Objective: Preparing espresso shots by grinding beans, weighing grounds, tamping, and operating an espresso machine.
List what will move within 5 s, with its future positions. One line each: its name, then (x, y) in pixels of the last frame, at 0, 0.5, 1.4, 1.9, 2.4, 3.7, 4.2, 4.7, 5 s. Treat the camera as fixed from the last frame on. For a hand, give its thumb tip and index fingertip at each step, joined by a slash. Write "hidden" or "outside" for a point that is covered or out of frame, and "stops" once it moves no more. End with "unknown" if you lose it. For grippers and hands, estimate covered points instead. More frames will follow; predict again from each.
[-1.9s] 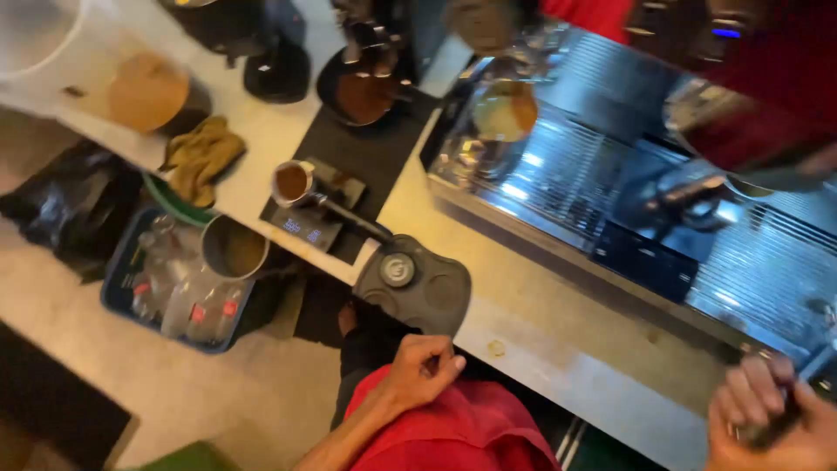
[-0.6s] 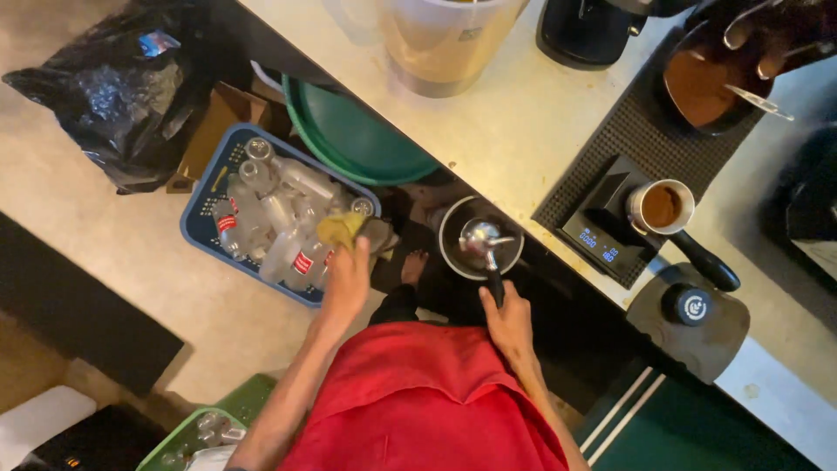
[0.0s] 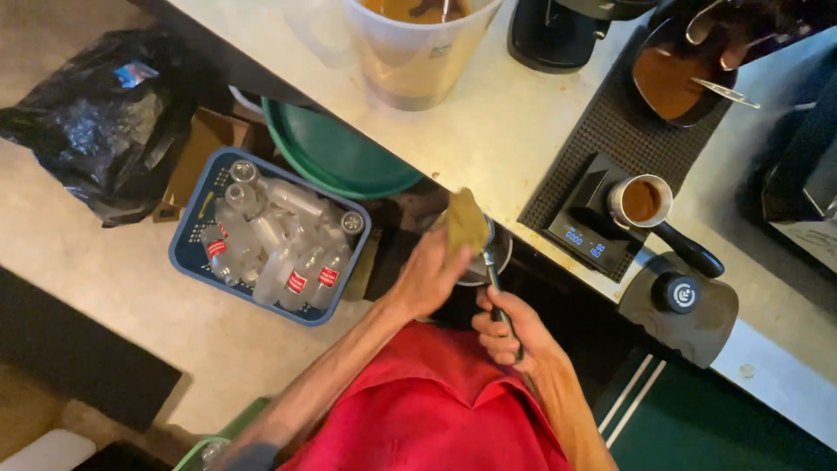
black-handled steel portafilter: (492, 272) (486, 265) (495, 291) outside outside outside hidden hidden hidden
black-handled steel portafilter: (664, 230) (664, 230) (664, 230) (664, 230) (664, 230) (664, 230) (664, 230) (670, 231) (716, 320)
yellow-brown cloth: (464, 222) (452, 241) (429, 175) (472, 148) stops
silver dosing funnel ring: (643, 200) (643, 200) (643, 200) (643, 200) (643, 200) (643, 200) (643, 200) (658, 206) (718, 280)
left hand: (478, 247)/(483, 240) (462, 254)/(460, 267) (432, 197)/(420, 180) unknown
right hand: (489, 285)/(484, 305) (473, 296)/(479, 315) (503, 323)/(510, 321) outside outside outside outside (697, 252)/(703, 230) (708, 337)/(714, 341)

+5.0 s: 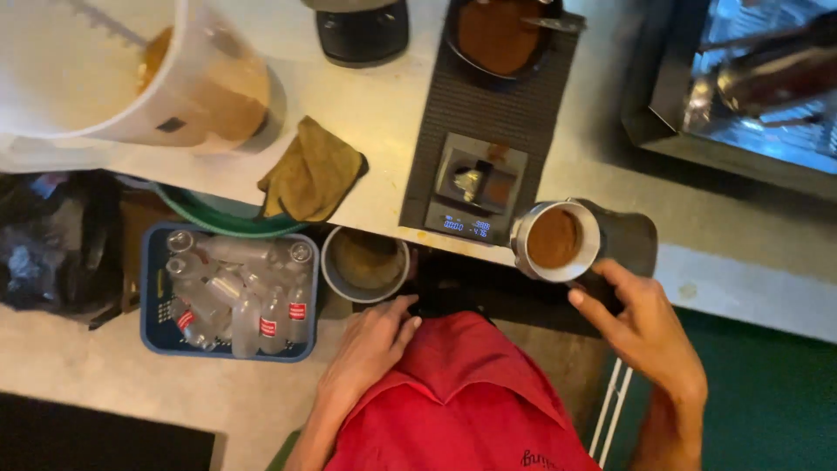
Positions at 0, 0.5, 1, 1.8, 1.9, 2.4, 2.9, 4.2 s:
black-handled steel portafilter: (585, 275) (560, 321) (572, 349) (556, 314) (556, 320) (562, 322) (559, 321) (530, 338)
silver dosing funnel ring: (560, 241) (567, 290) (598, 320) (662, 249) stops
round black coffee distributor with white logo: (588, 245) (588, 245) (588, 245) (588, 245) (588, 245) (609, 298) (593, 298) (600, 253)
left hand: (420, 322)/(421, 301) (514, 371)/(533, 359) (582, 366)/(572, 390) (566, 333)/(553, 371) (564, 331)/(551, 365) (574, 333)/(562, 362) (571, 336)/(558, 362) (559, 361)/(541, 371)
right hand: (574, 298)/(587, 297) (552, 339)/(555, 340) (577, 333)/(623, 294) (644, 270)/(679, 246) (636, 259)/(658, 233) (605, 325)/(597, 274) (598, 325)/(583, 285) (572, 321)/(543, 258)

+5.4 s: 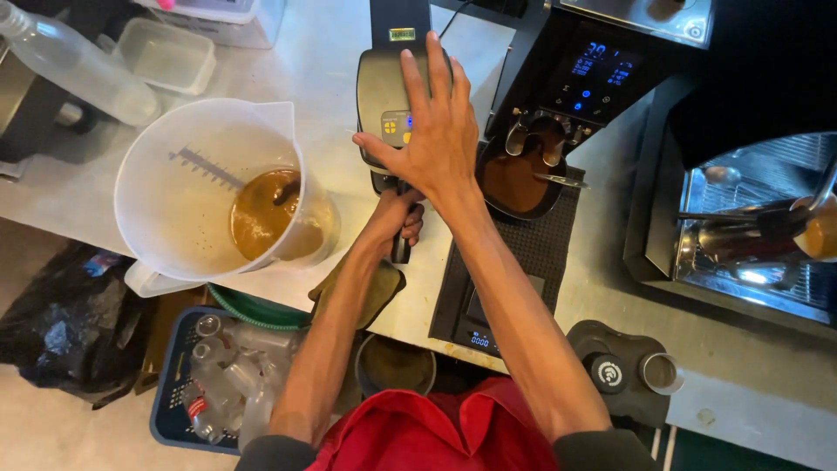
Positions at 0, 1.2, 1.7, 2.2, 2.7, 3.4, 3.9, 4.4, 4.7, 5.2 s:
black-handled steel portafilter: (403, 196) (531, 381) outside outside outside outside outside outside outside outside
black portafilter stand: (475, 285) (475, 285) (475, 285) (499, 295) (512, 304) (509, 298) (574, 309) stops
left hand: (422, 194)/(410, 203) (544, 385)/(524, 393) outside (551, 333)/(542, 305) (586, 344)/(543, 308) (504, 341)/(534, 277) outside outside outside outside
right hand: (353, 128)/(402, 48) outside outside outside outside outside outside outside outside outside

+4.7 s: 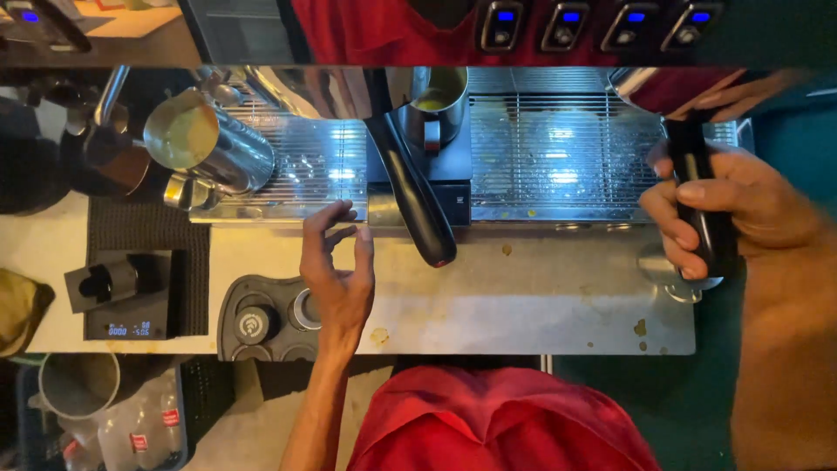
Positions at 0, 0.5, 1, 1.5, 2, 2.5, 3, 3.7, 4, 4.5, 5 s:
black digital brew scale: (429, 170) (414, 175) (514, 167) (541, 172) stops
small steel pitcher: (435, 102) (433, 104) (542, 107) (571, 116) (571, 116) (571, 108) (567, 126) stops
left hand: (359, 230)/(345, 205) (365, 197)/(357, 157) (475, 182)/(467, 166) (502, 246)/(479, 208) (507, 230)/(507, 202) (587, 155)/(563, 150) (537, 232)/(515, 212) (572, 309)/(562, 291) (598, 299)/(585, 240) (639, 355)/(619, 346) (618, 337)/(621, 299)
right hand: (677, 191)/(656, 179) (474, 212)/(479, 192) (587, 194)/(562, 197) outside outside outside outside unknown

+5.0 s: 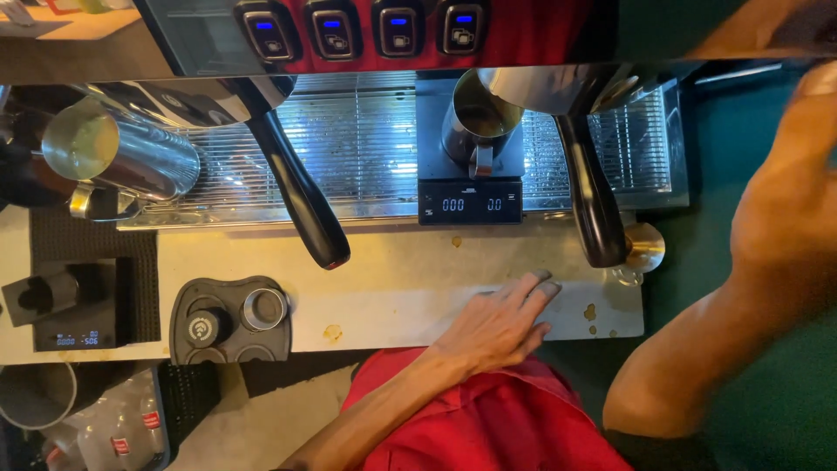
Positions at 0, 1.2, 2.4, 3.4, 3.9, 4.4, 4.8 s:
black-handled steel portafilter: (286, 170) (286, 170) (286, 170) (274, 157) (262, 152) (230, 124) (222, 146)
left hand: (549, 328)/(552, 290) (525, 282)/(528, 230) (542, 280)/(549, 230) (381, 429)/(393, 413) (163, 455)/(181, 448) (171, 449)/(185, 441) (173, 444)/(190, 434)
right hand: (796, 111)/(777, 133) (791, 101)/(781, 144) (763, 112)/(771, 138) (242, 193)/(239, 187) (197, 171)/(198, 163) (170, 155)/(180, 142) (148, 191)/(170, 173)

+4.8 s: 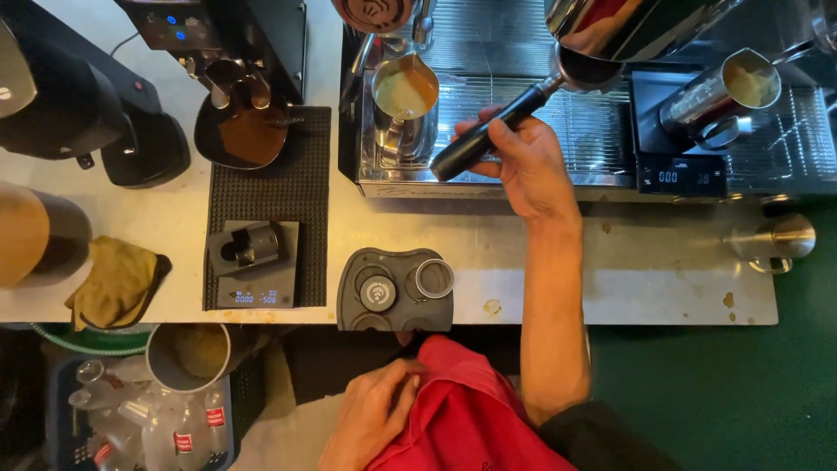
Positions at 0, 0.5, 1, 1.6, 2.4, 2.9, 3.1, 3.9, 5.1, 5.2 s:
black-handled steel portafilter: (539, 94) (549, 78) (549, 120) (284, 366) (232, 388) (209, 359) (243, 367) (491, 406) (302, 256) (301, 249)
yellow-brown cloth: (115, 284) (115, 284) (115, 284) (72, 266) (140, 372) (145, 361) (77, 387) (122, 271) stops
silver dosing funnel ring: (434, 277) (434, 277) (434, 277) (434, 277) (434, 277) (434, 277) (434, 277) hidden (278, 243) (276, 234)
black portafilter stand: (249, 247) (249, 247) (249, 247) (249, 247) (249, 247) (249, 247) (249, 247) (249, 247) (228, 248) (228, 249)
left hand: (414, 380)/(423, 374) (424, 373)/(431, 366) (413, 379)/(421, 372) (61, 295)/(52, 282) (120, 434)/(110, 398) (102, 381)/(137, 360) (8, 382)/(36, 366) (445, 291)/(460, 263) (228, 277)/(230, 225) (227, 278)/(228, 226)
right hand: (494, 123)/(484, 115) (510, 101)/(506, 96) (514, 152)/(504, 151) (261, 392)/(281, 401) (168, 419)/(181, 426) (161, 412)/(172, 411) (212, 396)/(225, 384) (472, 428)/(487, 420) (253, 262)/(273, 259) (251, 257)/(275, 252)

